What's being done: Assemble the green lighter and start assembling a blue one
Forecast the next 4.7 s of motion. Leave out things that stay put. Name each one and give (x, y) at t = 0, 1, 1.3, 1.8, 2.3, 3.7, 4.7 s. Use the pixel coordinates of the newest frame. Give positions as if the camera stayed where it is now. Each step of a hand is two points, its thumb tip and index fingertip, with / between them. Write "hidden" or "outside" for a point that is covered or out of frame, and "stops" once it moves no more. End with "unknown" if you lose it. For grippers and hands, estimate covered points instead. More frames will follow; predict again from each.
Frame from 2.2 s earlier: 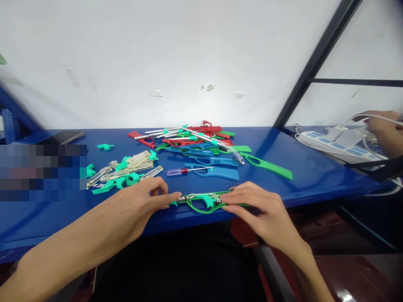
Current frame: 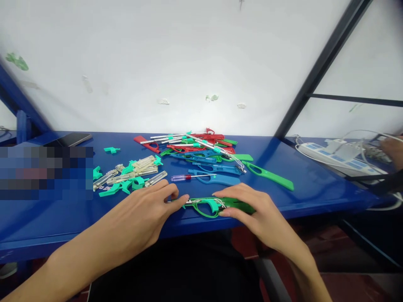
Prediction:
left hand: (162, 206)/(190, 205) (179, 202)/(182, 207) (179, 202)/(182, 207) (180, 202)/(182, 207) (179, 202)/(189, 203) (188, 196)/(188, 202) (186, 197)/(192, 202)
right hand: (219, 211)/(212, 198) (221, 206)/(221, 214) (219, 206)/(217, 213) (216, 205)/(217, 210) (215, 204)/(220, 212) (214, 205)/(214, 205) (215, 200)/(211, 198)

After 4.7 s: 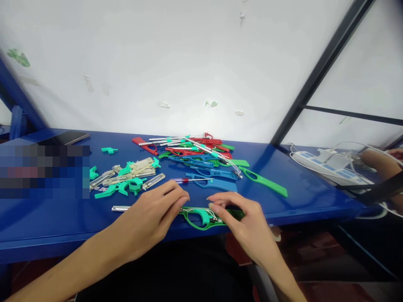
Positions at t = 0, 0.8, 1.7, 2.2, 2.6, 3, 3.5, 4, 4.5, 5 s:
left hand: (182, 201)/(189, 206) (171, 203)/(180, 210) (165, 208)/(190, 207) (160, 206)/(189, 211) (162, 206)/(189, 211) (159, 208)/(188, 214) (147, 215)/(190, 209) (140, 218)/(194, 212) (140, 216)/(193, 211) (154, 209)/(195, 205)
right hand: (212, 204)/(207, 202) (214, 205)/(211, 205) (216, 206)/(213, 210) (216, 207)/(213, 208) (217, 208)/(214, 208) (222, 207)/(208, 210) (225, 207)/(204, 209) (226, 206)/(206, 212) (227, 205)/(207, 213) (234, 196)/(222, 191)

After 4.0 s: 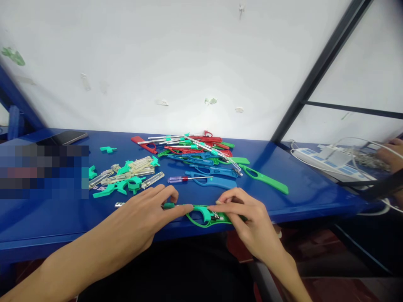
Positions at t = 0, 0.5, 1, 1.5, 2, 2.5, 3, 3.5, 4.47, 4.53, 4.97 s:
left hand: (139, 217)/(194, 210) (140, 215)/(193, 209) (154, 208)/(194, 203) (161, 206)/(190, 200) (175, 208)/(189, 200) (175, 208)/(188, 201) (174, 208)/(190, 195) (176, 210)/(193, 187) (178, 213)/(192, 191) (178, 215)/(191, 193) (128, 175)/(136, 177)
right hand: (226, 205)/(206, 210) (227, 204)/(206, 211) (234, 194)/(222, 189) (240, 192)/(230, 193) (249, 190)/(237, 194) (243, 192)/(234, 196) (243, 193)/(233, 196) (243, 192)/(234, 196) (240, 195)/(231, 198) (239, 195)/(230, 198) (212, 217)/(213, 193)

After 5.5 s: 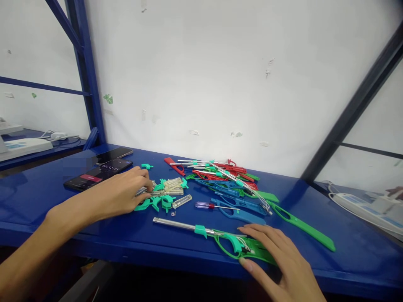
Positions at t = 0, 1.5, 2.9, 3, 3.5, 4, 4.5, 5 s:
clear lighter fuel tank: hidden (268, 216) (229, 258) (231, 258) (229, 258) (233, 260) (226, 265) (223, 268)
small pale valve lever: (173, 213) (174, 214) (213, 245) (213, 245) (214, 249) (216, 255) (214, 252) (213, 259)
right hand: (242, 254)/(241, 231) (267, 227)/(266, 222) (242, 258)/(231, 255) (243, 257)/(231, 254) (242, 258)/(230, 254) (242, 259)/(231, 251) (235, 262)/(225, 254) (231, 265)/(219, 259)

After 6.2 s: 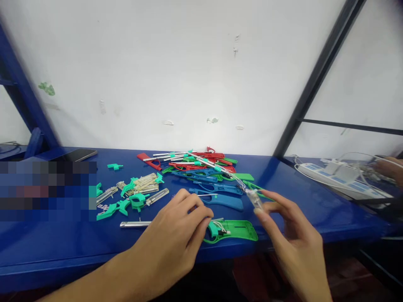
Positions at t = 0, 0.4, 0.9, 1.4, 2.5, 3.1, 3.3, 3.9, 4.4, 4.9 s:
clear lighter fuel tank: (258, 202) (241, 219) stops
left hand: (205, 218)/(212, 228) (217, 216)/(217, 227) (217, 215)/(221, 227) (218, 214)/(221, 225) (218, 214)/(222, 225) (220, 216)/(224, 225) (219, 215)/(223, 225) (219, 215)/(223, 226) stops
right hand: (259, 210)/(259, 200) (252, 218)/(245, 221) (248, 218)/(241, 223) (248, 218)/(241, 221) (248, 219)/(237, 214) (251, 217)/(240, 213) (251, 216)/(239, 214) (251, 218)/(239, 213) stops

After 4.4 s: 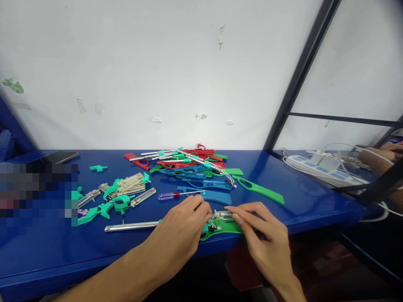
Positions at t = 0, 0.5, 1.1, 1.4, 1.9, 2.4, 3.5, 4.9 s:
clear lighter fuel tank: (226, 216) (227, 216) (227, 216) (229, 214) (228, 216) (226, 216) (226, 219) (232, 222)
left hand: (205, 212)/(209, 224) (205, 213)/(209, 225) (206, 214)/(210, 225) (211, 216)/(214, 220) (209, 214)/(211, 225) (206, 213)/(211, 225) (201, 232)/(206, 215) (200, 235)/(204, 222)
right hand: (238, 213)/(225, 208) (239, 214)/(227, 210) (238, 216)/(226, 211) (240, 213)/(229, 208) (240, 214)/(227, 210) (239, 215)/(226, 211) (236, 211)/(227, 217) (233, 230)/(216, 221)

